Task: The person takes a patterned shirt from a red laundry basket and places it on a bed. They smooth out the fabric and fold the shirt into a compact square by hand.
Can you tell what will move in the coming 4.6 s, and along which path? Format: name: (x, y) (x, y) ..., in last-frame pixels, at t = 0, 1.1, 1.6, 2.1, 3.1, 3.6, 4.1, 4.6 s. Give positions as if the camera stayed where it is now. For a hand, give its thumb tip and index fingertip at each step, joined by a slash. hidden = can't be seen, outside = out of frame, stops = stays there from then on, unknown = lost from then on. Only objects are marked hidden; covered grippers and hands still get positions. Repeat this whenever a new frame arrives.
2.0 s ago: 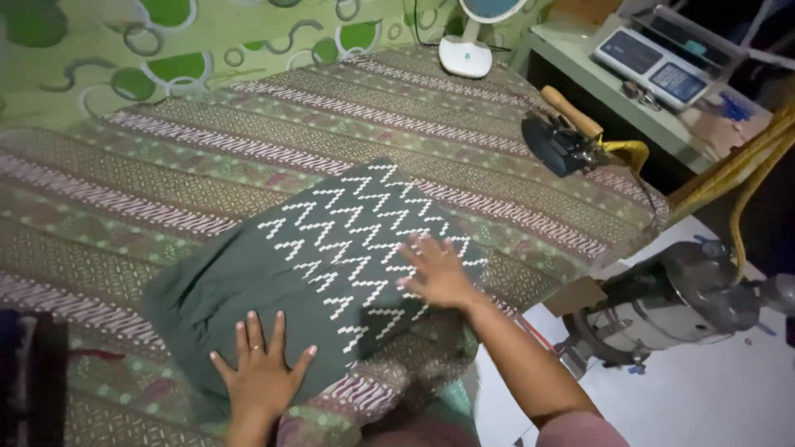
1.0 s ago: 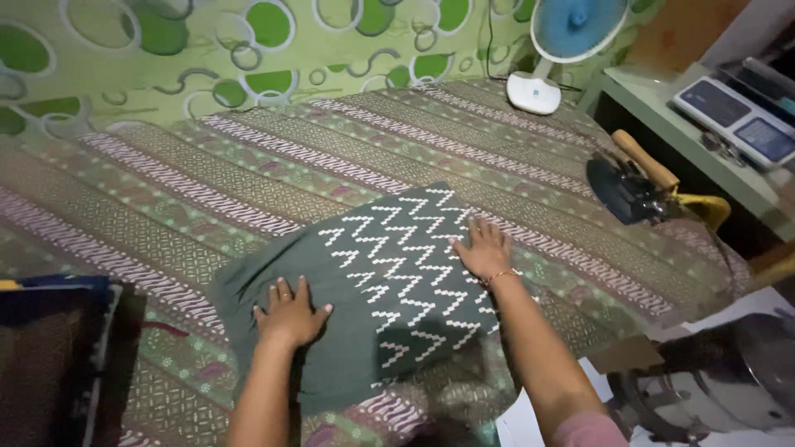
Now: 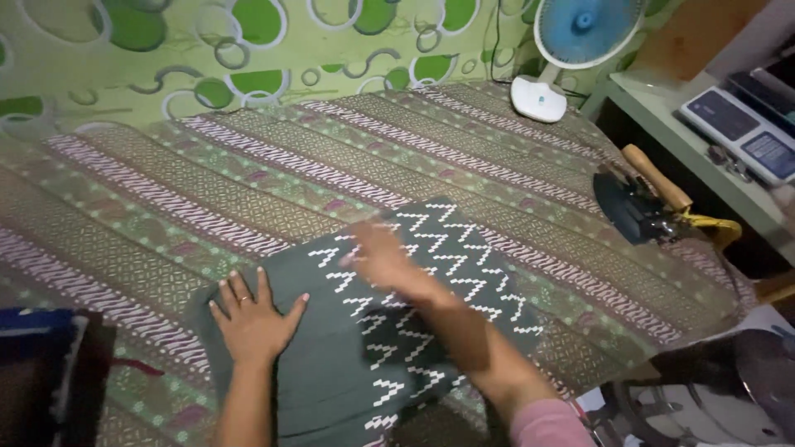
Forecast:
left hand: (303, 298)/(260, 275) (334, 351)/(309, 315) (372, 385)/(344, 338) (373, 358)/(365, 331) (359, 361)/(335, 322) (352, 344)/(326, 307) (280, 306)/(244, 286) (279, 313)/(239, 288)
right hand: (349, 259)/(351, 236) (405, 310)/(407, 288) (393, 359)/(393, 319) (407, 385)/(410, 340) (418, 333)/(418, 296) (393, 346)/(404, 306) (402, 263)/(414, 237) (376, 243)/(382, 224)

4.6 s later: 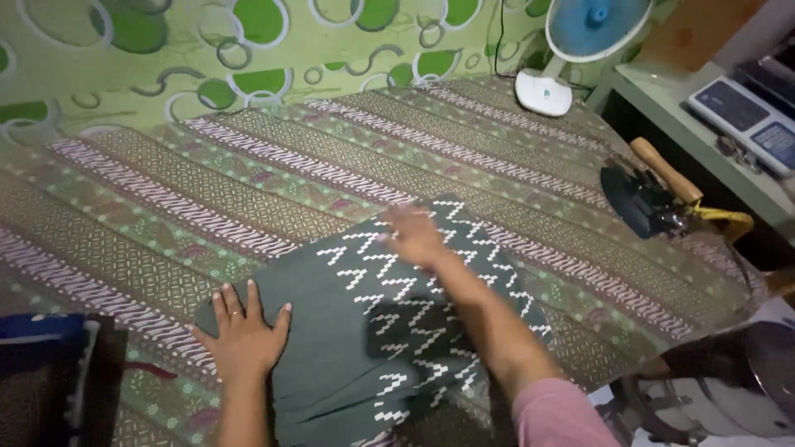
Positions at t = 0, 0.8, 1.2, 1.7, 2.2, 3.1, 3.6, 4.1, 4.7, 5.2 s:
grey-green garment with white zigzag pattern: (370, 323) (370, 323) (364, 335) (371, 338) (375, 337) (353, 310) (364, 328) (364, 328) (372, 315) (372, 305)
left hand: (287, 310)/(247, 287) (285, 307)/(246, 283) (371, 409)/(367, 381) (368, 431)/(359, 427) (421, 348)/(399, 320) (416, 339)/(388, 294) (411, 338)/(389, 298) (311, 365)/(289, 332) (229, 353)/(210, 341) (230, 302)/(193, 307)
right hand: (380, 239)/(385, 221) (464, 297)/(474, 264) (536, 330)/(546, 318) (554, 326)/(556, 329) (469, 308)/(464, 285) (436, 205)/(440, 191) (444, 298)/(455, 261) (467, 337)/(479, 302) outside/(232, 426) outside/(241, 429)

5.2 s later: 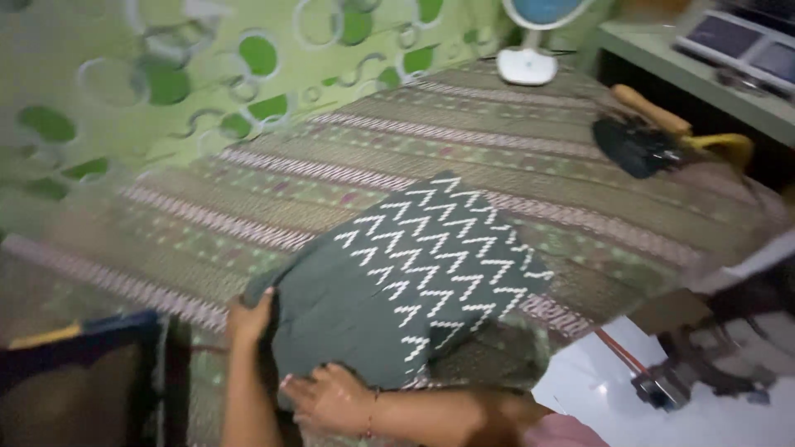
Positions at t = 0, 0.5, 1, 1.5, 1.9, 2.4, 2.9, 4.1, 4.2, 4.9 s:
grey-green garment with white zigzag pattern: (391, 286) (393, 282) (418, 270) (461, 263) (471, 254) (460, 247) (454, 263) (419, 212) (392, 190) (366, 248)
left hand: (271, 293)/(241, 301) (265, 280)/(256, 288) (319, 208)/(323, 214) (455, 186)/(452, 172) (492, 187)/(466, 172) (402, 208)/(385, 194) (395, 223)/(371, 230) (342, 182)/(350, 183) (310, 166)/(318, 165) (309, 291)/(287, 293)
right hand: (300, 414)/(286, 388) (312, 361)/(313, 356) (379, 308)/(376, 300) (515, 277)/(505, 272) (541, 275)/(534, 265) (468, 295)/(478, 263) (527, 298)/(573, 276) (485, 211)/(479, 216) (466, 186)/(463, 190) (444, 254)/(456, 235)

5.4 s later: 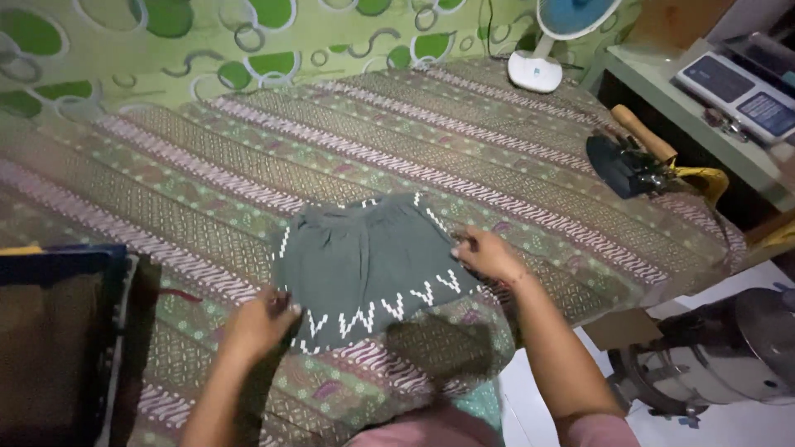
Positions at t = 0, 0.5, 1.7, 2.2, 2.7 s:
left hand: (294, 315)/(282, 305) (314, 240)/(296, 236) (366, 282)/(341, 251) (358, 319)/(333, 287) (303, 324)/(278, 330)
right hand: (457, 253)/(457, 237) (399, 222)/(405, 214) (378, 270)/(378, 236) (385, 317)/(384, 275) (435, 259)/(460, 241)

